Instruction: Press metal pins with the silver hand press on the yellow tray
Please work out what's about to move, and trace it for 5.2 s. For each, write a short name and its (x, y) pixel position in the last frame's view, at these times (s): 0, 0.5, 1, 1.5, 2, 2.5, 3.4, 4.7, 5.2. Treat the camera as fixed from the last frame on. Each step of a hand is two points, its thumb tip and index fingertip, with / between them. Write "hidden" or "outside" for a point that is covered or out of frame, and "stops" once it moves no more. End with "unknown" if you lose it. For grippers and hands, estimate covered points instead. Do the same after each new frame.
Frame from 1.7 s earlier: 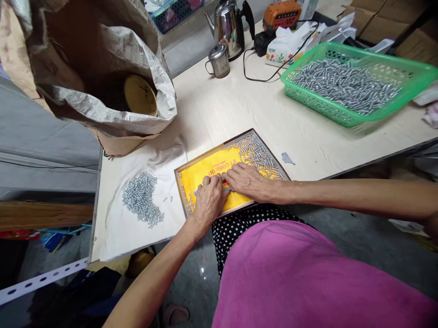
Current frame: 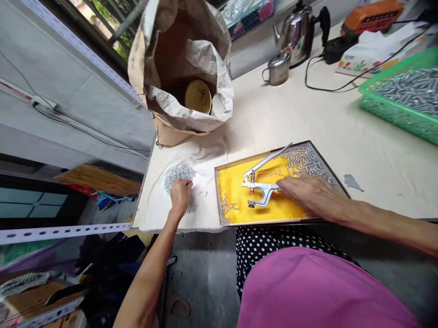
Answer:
silver hand press: (260, 184) (256, 193) (254, 196) (253, 195) (253, 196) (252, 196) (265, 194) (249, 189) (252, 181)
small metal pin: hidden (203, 191) (248, 211) (249, 213) (249, 212) (250, 212) hidden hidden hidden
left hand: (190, 183)/(193, 184) (204, 193)/(206, 195) (253, 208)/(246, 216) (254, 211)/(246, 217) (254, 211)/(247, 216) (257, 210)/(247, 217) (272, 201)/(269, 180) (233, 201)/(233, 204) (232, 196)/(232, 195)
right hand: (283, 190)/(285, 196) (280, 200)/(275, 202) (281, 199)/(274, 203) (274, 198)/(270, 201) (272, 199)/(268, 198) (267, 201)/(260, 178) (273, 202)/(273, 183) (268, 189)/(267, 192) (277, 184)/(277, 185)

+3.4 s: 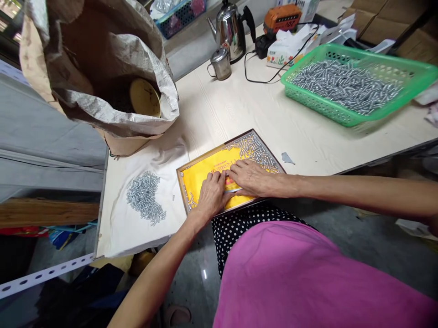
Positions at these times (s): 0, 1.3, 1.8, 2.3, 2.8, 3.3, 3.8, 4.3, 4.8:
silver hand press: (224, 187) (209, 186) (208, 177) (217, 189) (215, 189) (212, 190) stops
small metal pin: hidden hidden hidden hidden (203, 200) (208, 205) stops
left hand: (232, 191)/(226, 173) (196, 200)/(198, 203) (196, 196)/(197, 195) (171, 199)/(172, 200) (201, 199)/(202, 202) (210, 202)/(207, 209) (211, 204)/(210, 212) stops
right hand: (233, 192)/(230, 175) (225, 182)/(226, 184) (228, 175)/(231, 177) (233, 186)/(234, 189) (230, 184)/(231, 187) (230, 187)/(228, 191) stops

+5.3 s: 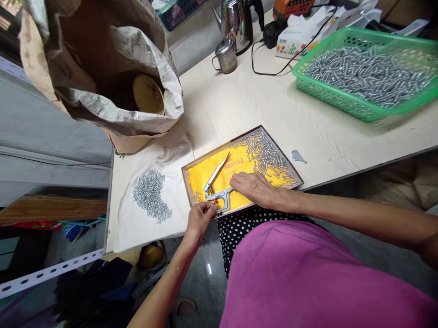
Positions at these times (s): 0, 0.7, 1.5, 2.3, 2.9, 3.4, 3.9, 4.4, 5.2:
silver hand press: (218, 190) (220, 190) (227, 182) (219, 187) (220, 194) (221, 194) (217, 193) (220, 182) (222, 186)
left hand: (219, 205)/(216, 212) (218, 204)/(217, 211) (231, 190)/(226, 175) (236, 196)/(240, 195) (160, 186)/(163, 186) (162, 182)/(164, 184) (176, 194)/(175, 195) (203, 196)/(201, 199) (200, 196)/(199, 197)
right hand: (238, 188)/(235, 191) (236, 192)/(226, 169) (239, 186)/(235, 175) (227, 165)/(229, 166) (236, 195)/(237, 194) (233, 195)/(237, 195) (232, 196)/(235, 195) (231, 182)/(238, 184) (235, 188)/(240, 189)

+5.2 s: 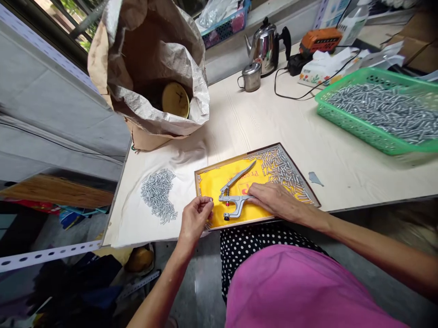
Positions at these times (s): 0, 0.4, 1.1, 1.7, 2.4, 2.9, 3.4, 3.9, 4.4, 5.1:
silver hand press: (234, 195) (233, 197) (233, 199) (233, 199) (238, 197) (236, 196) (229, 197) (223, 189) (227, 196) (230, 194)
small metal pin: (211, 201) (225, 210) (229, 214) (229, 215) hidden hidden hidden hidden hidden hidden
left hand: (213, 201)/(210, 201) (228, 209)/(224, 215) (235, 213)/(225, 223) (234, 213)/(223, 223) (243, 205)/(241, 184) (238, 200)/(235, 198) (234, 197)/(226, 182) (168, 184)/(170, 185) (169, 180)/(172, 180) (223, 206)/(219, 209)
right hand: (249, 198)/(252, 200) (246, 202)/(247, 203) (245, 206)/(245, 202) (248, 203)/(240, 180) (249, 203)/(245, 188) (246, 193)/(245, 194) (241, 197)/(239, 197) (240, 190)/(239, 193) (243, 198)/(241, 199) (246, 194)/(245, 196)

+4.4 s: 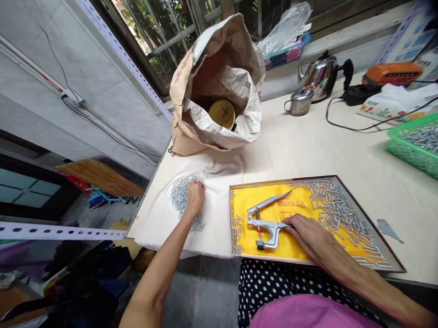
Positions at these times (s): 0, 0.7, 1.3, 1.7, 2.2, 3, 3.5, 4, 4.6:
silver hand press: (266, 220) (270, 219) (270, 222) (268, 223) (269, 222) (271, 223) (271, 222) (274, 223) (276, 225)
small metal pin: hidden (258, 228) (258, 230) (266, 238) (266, 239) (269, 241) (270, 242) (269, 243) hidden
left hand: (202, 188)/(204, 188) (265, 232)/(258, 233) (263, 230)/(256, 234) (270, 235)/(264, 242) (270, 237)/(263, 246) (274, 241)/(265, 246) (274, 241)/(266, 250) (272, 241)/(265, 250) (269, 236)/(264, 236)
right hand: (288, 228)/(284, 228) (291, 224)/(288, 226) (293, 227)/(289, 229) (293, 229)/(289, 230) (293, 228)/(289, 231) (292, 228)/(289, 231) (280, 198)/(278, 198) (288, 217)/(282, 200) (296, 235)/(297, 216)

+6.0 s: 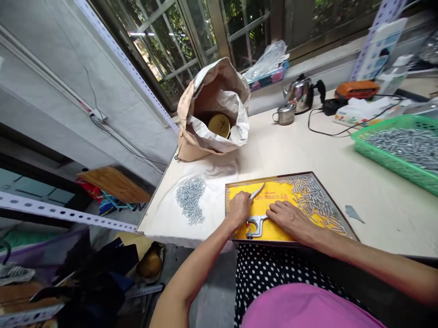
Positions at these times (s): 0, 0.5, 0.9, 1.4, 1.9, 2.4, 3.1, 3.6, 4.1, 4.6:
silver hand press: (254, 215) (252, 215) (251, 212) (265, 194) (267, 203) (264, 210) (261, 210) (260, 213) (260, 212) (269, 210)
small metal pin: hidden hidden hidden (253, 221) (240, 206) (258, 222) (256, 223) (257, 225) hidden hidden
left hand: (251, 199)/(252, 199) (204, 184)/(204, 186) (204, 182)/(204, 183) (253, 221)/(251, 222) (242, 207)/(238, 208) (264, 220)/(255, 225) (260, 224)/(250, 230) (263, 225)/(254, 231) (260, 220)/(255, 221) (270, 219)/(270, 202)
right hand: (272, 215)/(269, 218) (268, 215)/(270, 219) (269, 215)/(267, 218) (282, 200)/(281, 202) (284, 208)/(284, 211) (280, 216)/(278, 218) (282, 218)/(275, 218) (276, 220)/(266, 194) (275, 218)/(274, 204) (280, 214)/(277, 206)

